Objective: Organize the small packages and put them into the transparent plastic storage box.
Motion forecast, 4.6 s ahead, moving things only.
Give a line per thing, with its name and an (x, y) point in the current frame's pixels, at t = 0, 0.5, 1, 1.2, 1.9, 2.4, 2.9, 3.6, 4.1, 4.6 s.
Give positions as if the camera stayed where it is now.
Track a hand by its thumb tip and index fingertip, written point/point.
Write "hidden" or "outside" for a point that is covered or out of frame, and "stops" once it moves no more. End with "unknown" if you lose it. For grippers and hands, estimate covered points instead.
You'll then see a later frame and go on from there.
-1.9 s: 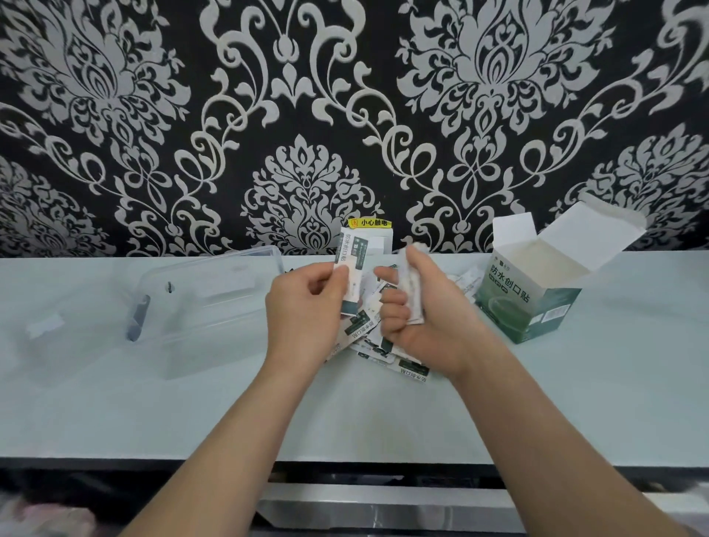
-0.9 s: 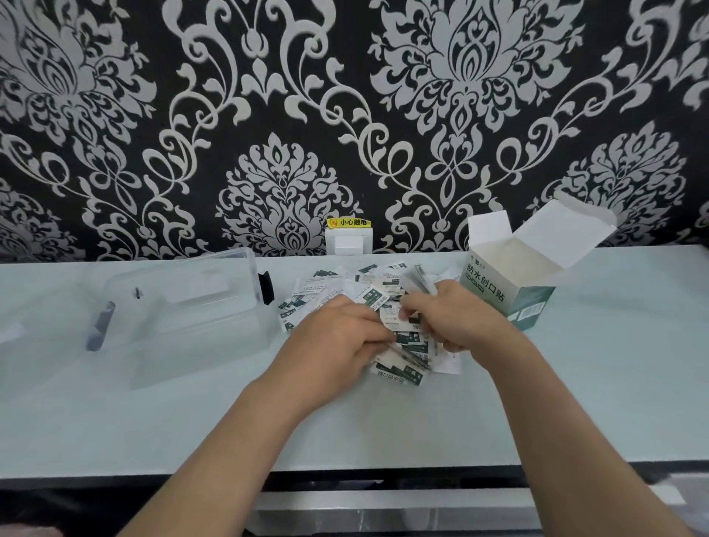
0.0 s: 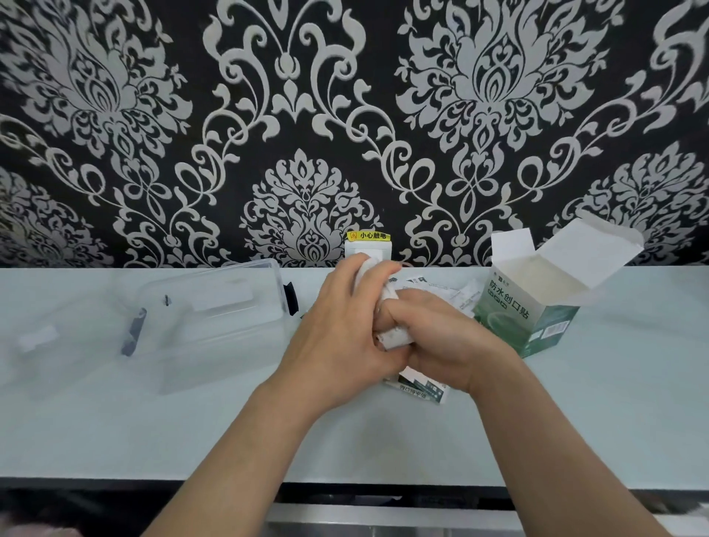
stack of green and white bandage packets: (388, 310) (349, 297) (279, 268) (223, 281) (167, 329) (182, 341) stops
stack of green and white bandage packets: hidden hidden hidden hidden hidden hidden hidden (384, 330) (410, 327) (413, 338)
left hand: (410, 349)/(402, 264) (321, 281)/(338, 268) (244, 261)/(249, 254) (169, 278)/(180, 272) (121, 314)/(143, 302) (128, 305)/(150, 295) (320, 346)/(323, 344) (333, 322)/(328, 344) (368, 297)/(368, 306) (362, 325)/(405, 311)
right hand: (379, 335)/(374, 333) (347, 297)/(340, 296) (293, 269)/(282, 254) (241, 270)/(221, 267) (149, 354)/(161, 349) (203, 309)/(199, 320) (349, 315)/(343, 300) (398, 363)/(379, 306) (394, 309)/(401, 292) (430, 310)/(419, 299)

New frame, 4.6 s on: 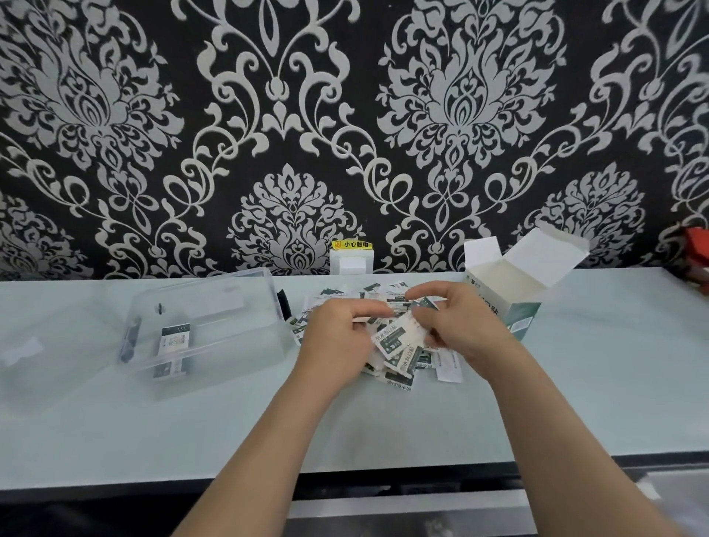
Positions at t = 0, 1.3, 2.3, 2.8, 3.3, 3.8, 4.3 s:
stack of green and white bandage packets: (399, 335) (391, 303) (433, 297) (418, 316) (406, 306) (401, 312) (391, 321)
left hand: (353, 326)/(391, 311) (373, 291)/(384, 291) (407, 353)/(376, 316) (352, 336)/(354, 321) (360, 305)/(368, 293) (416, 344)/(406, 268) (415, 359)/(398, 288)
right hand: (412, 310)/(402, 300) (391, 269)/(360, 290) (420, 302)/(413, 300) (404, 337)/(409, 330) (368, 303)/(385, 300) (376, 292)/(371, 292) (379, 336)/(362, 322)

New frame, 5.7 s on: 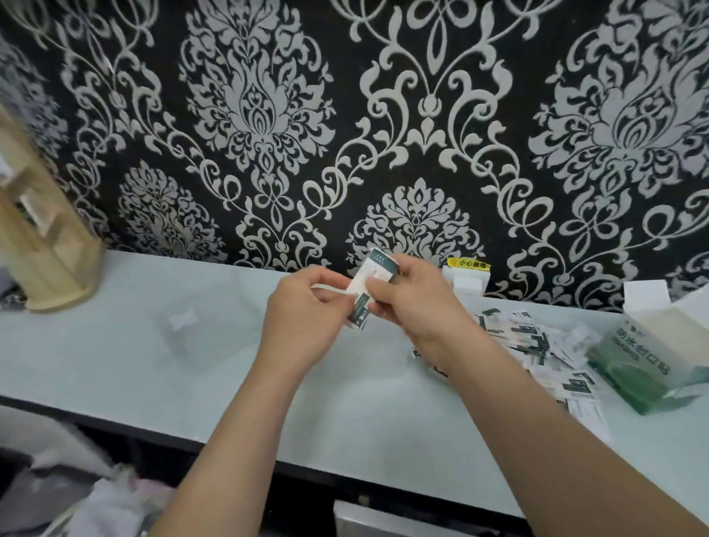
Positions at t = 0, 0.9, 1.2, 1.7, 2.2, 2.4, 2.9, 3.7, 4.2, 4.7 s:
stack of green and white bandage packets: (369, 288) (326, 336) (335, 333) (323, 337) (318, 334) (325, 333) stops
left hand: (348, 297)/(352, 285) (293, 342)/(299, 327) (289, 340)/(297, 328) (297, 343)/(297, 324) (297, 340)/(299, 322) (305, 297)/(308, 280) (471, 391)/(503, 341) (487, 357)/(504, 339) (494, 358)/(490, 343) (520, 366)/(499, 313)
right hand: (366, 285)/(363, 273) (330, 335)/(336, 330) (335, 336)/(342, 330) (344, 327)/(340, 323) (329, 331)/(333, 323) (341, 285)/(343, 299) (518, 371)/(495, 319) (510, 320)/(480, 321) (497, 325)/(476, 324) (496, 331)/(478, 331)

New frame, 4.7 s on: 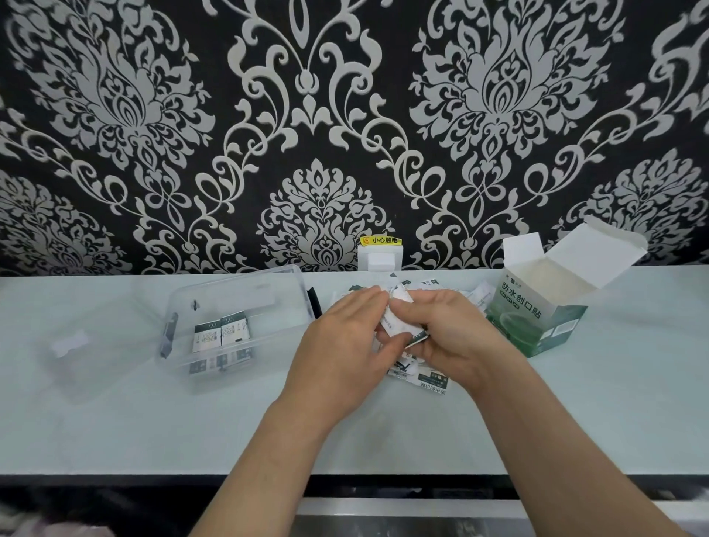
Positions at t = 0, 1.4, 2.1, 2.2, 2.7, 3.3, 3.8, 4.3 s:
stack of green and white bandage packets: (401, 318) (405, 345) (464, 333) (456, 333) (415, 323) (403, 339) (402, 328) (381, 320)
left hand: (409, 335)/(390, 286) (379, 333)/(418, 298) (371, 335)/(377, 329) (370, 319)/(378, 311) (438, 337)/(412, 267) (414, 375)/(420, 267) (438, 377)/(423, 296) (353, 301)/(380, 292)
right hand: (387, 304)/(372, 307) (389, 341)/(371, 340) (442, 303)/(449, 313) (435, 300)/(441, 312) (405, 291)/(384, 298) (381, 345)/(392, 343) (388, 340)/(376, 333) (374, 327)/(362, 315)

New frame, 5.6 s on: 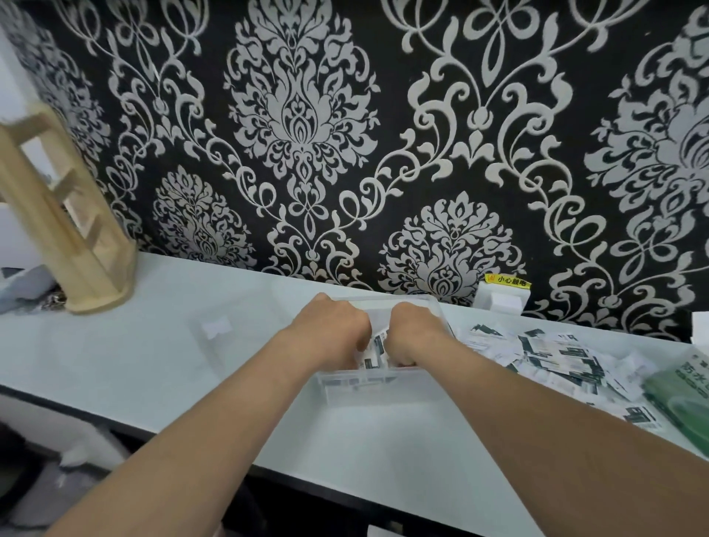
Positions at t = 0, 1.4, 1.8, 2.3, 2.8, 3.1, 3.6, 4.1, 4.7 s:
stack of green and white bandage packets: (377, 349) (391, 349) stops
stack of green and white bandage packets: hidden hidden (584, 411) (585, 385) (612, 376) (614, 378) (647, 389) (644, 408) (653, 412)
left hand: (358, 349)/(364, 342) (543, 415)/(555, 408) (562, 407)/(559, 400) (549, 365)/(547, 385) (571, 389)/(614, 382) (580, 391)/(624, 393) (592, 424)/(577, 378) (589, 392)/(568, 407) (580, 393)/(575, 402)
right hand: (401, 342)/(395, 335) (577, 427)/(559, 361) (592, 430)/(561, 373) (619, 399)/(585, 363) (614, 371)/(609, 349) (627, 346)/(602, 341) (641, 383)/(621, 368) (647, 411)/(620, 393) (657, 412)/(628, 383)

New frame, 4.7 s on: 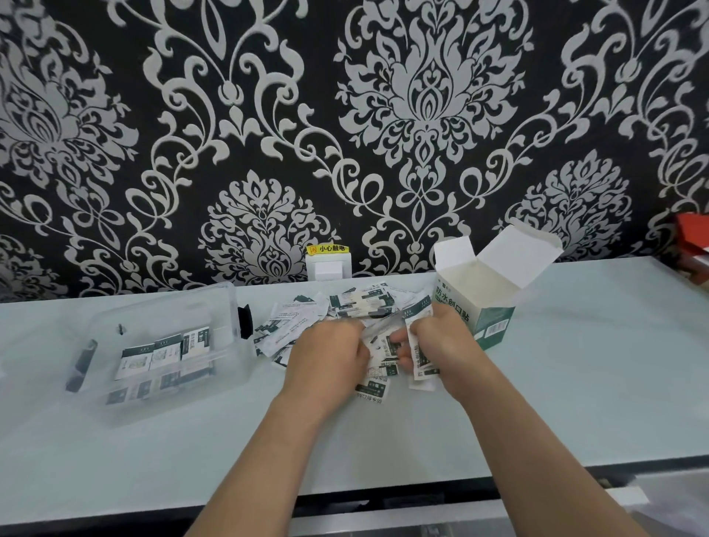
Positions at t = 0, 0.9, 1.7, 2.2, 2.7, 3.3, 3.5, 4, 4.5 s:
stack of green and white bandage packets: (420, 335) (379, 335) (399, 329) (362, 340) (356, 345) (328, 332) (318, 326) (266, 303) (207, 322)
left hand: (359, 337)/(358, 346) (394, 378)/(398, 298) (348, 366)/(327, 370) (331, 313)/(327, 332) (352, 337)/(356, 279) (309, 315)/(316, 302) (316, 302)/(318, 305) (269, 296)/(268, 294) (216, 320)/(200, 324)
right hand: (421, 334)/(402, 316) (365, 346)/(342, 336) (394, 341)/(396, 351) (359, 301)/(339, 327) (336, 296)/(320, 339) (335, 311)/(325, 324) (332, 309)/(326, 318) (288, 297)/(267, 301) (258, 306)/(249, 313)

